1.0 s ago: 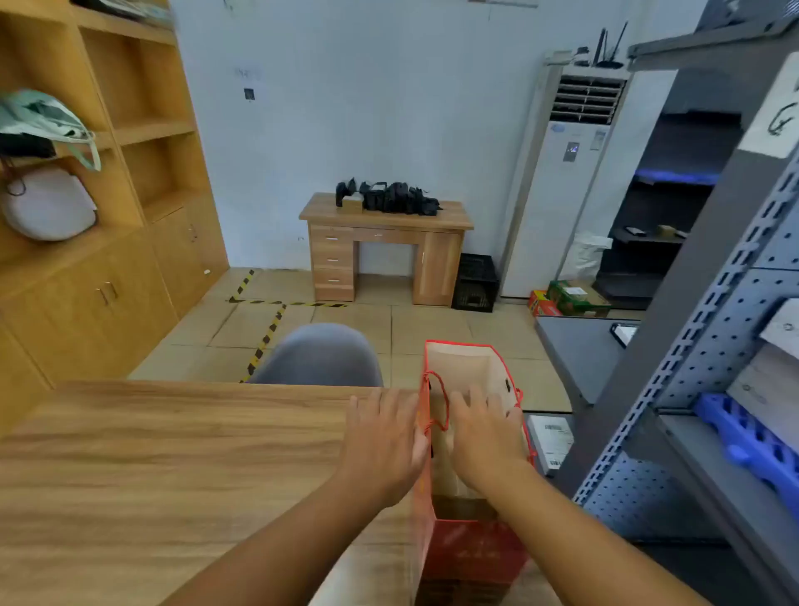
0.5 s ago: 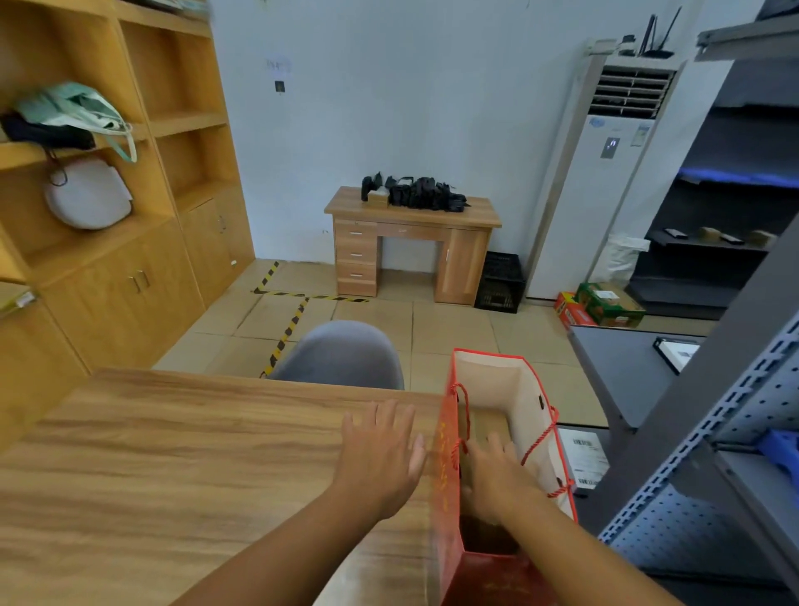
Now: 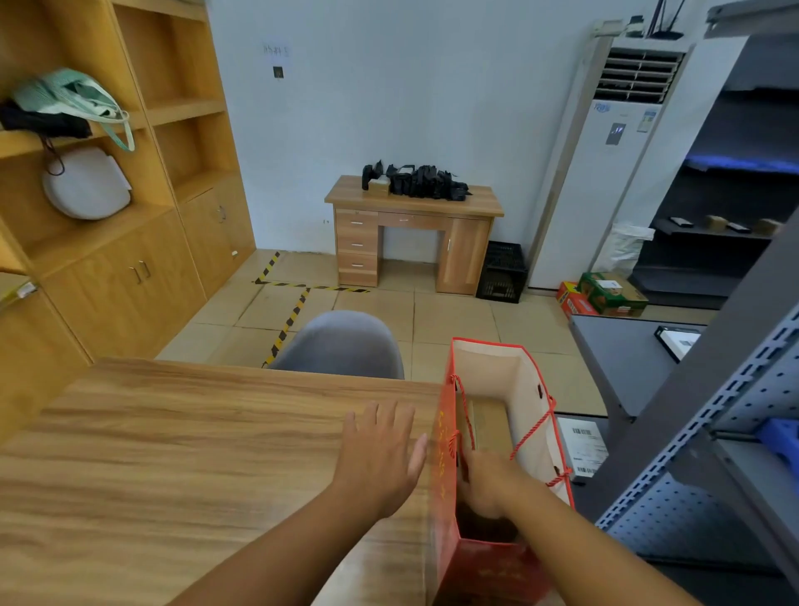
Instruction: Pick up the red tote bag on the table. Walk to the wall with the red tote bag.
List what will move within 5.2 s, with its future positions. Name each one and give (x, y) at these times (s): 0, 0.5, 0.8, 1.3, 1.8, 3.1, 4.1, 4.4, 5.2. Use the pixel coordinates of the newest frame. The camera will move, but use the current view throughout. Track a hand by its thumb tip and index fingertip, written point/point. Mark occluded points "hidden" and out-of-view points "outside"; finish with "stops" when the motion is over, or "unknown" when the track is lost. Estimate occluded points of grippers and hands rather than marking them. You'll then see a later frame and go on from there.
red paper tote bag: (499, 481) (500, 481) (473, 488) (336, 468) (157, 547) hidden outside outside outside
left hand: (424, 435)/(407, 410) (522, 403)/(485, 362) (514, 385)/(478, 351) (347, 330)/(321, 336) (146, 402)/(135, 413) unknown
right hand: (451, 476)/(455, 464) (484, 352)/(498, 351) (477, 332)/(491, 335) (398, 337)/(403, 334) (178, 429)/(245, 391) unknown

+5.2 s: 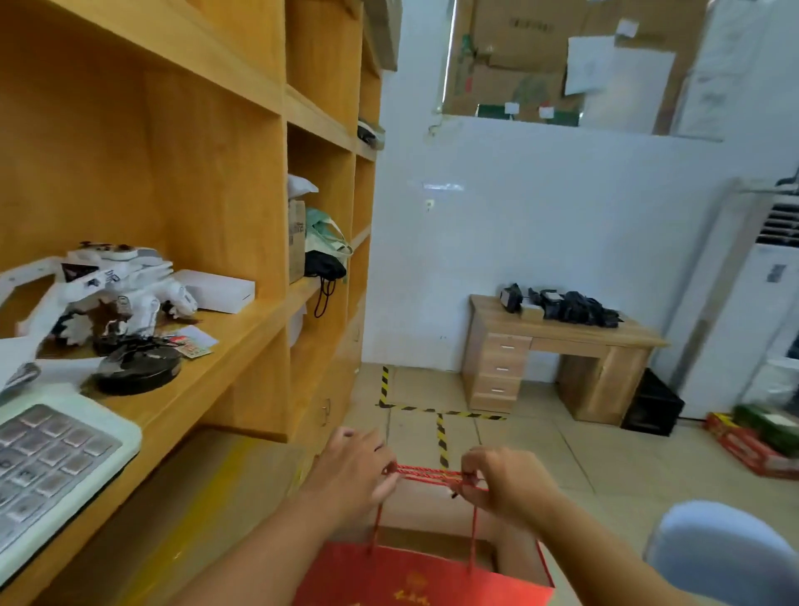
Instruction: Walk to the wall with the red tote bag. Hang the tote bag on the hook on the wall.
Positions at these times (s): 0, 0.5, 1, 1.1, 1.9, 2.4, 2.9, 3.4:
red paper tote bag: (424, 560) (438, 417) (437, 330) (434, 319) (431, 253) (425, 241) (426, 226) (425, 219)
left hand: (397, 469)/(386, 470) (418, 368)/(416, 372) (425, 304)/(431, 300) (423, 298)/(429, 292) (423, 241)/(426, 239) (418, 227)/(421, 224) (421, 214)/(423, 212) (422, 207)/(423, 204)
right hand: (448, 480)/(463, 480) (451, 378)/(461, 380) (448, 304)/(457, 310) (445, 295)/(453, 302) (437, 235)/(441, 238) (430, 226)/(434, 227) (431, 216)/(434, 217) (432, 211)/(435, 209)

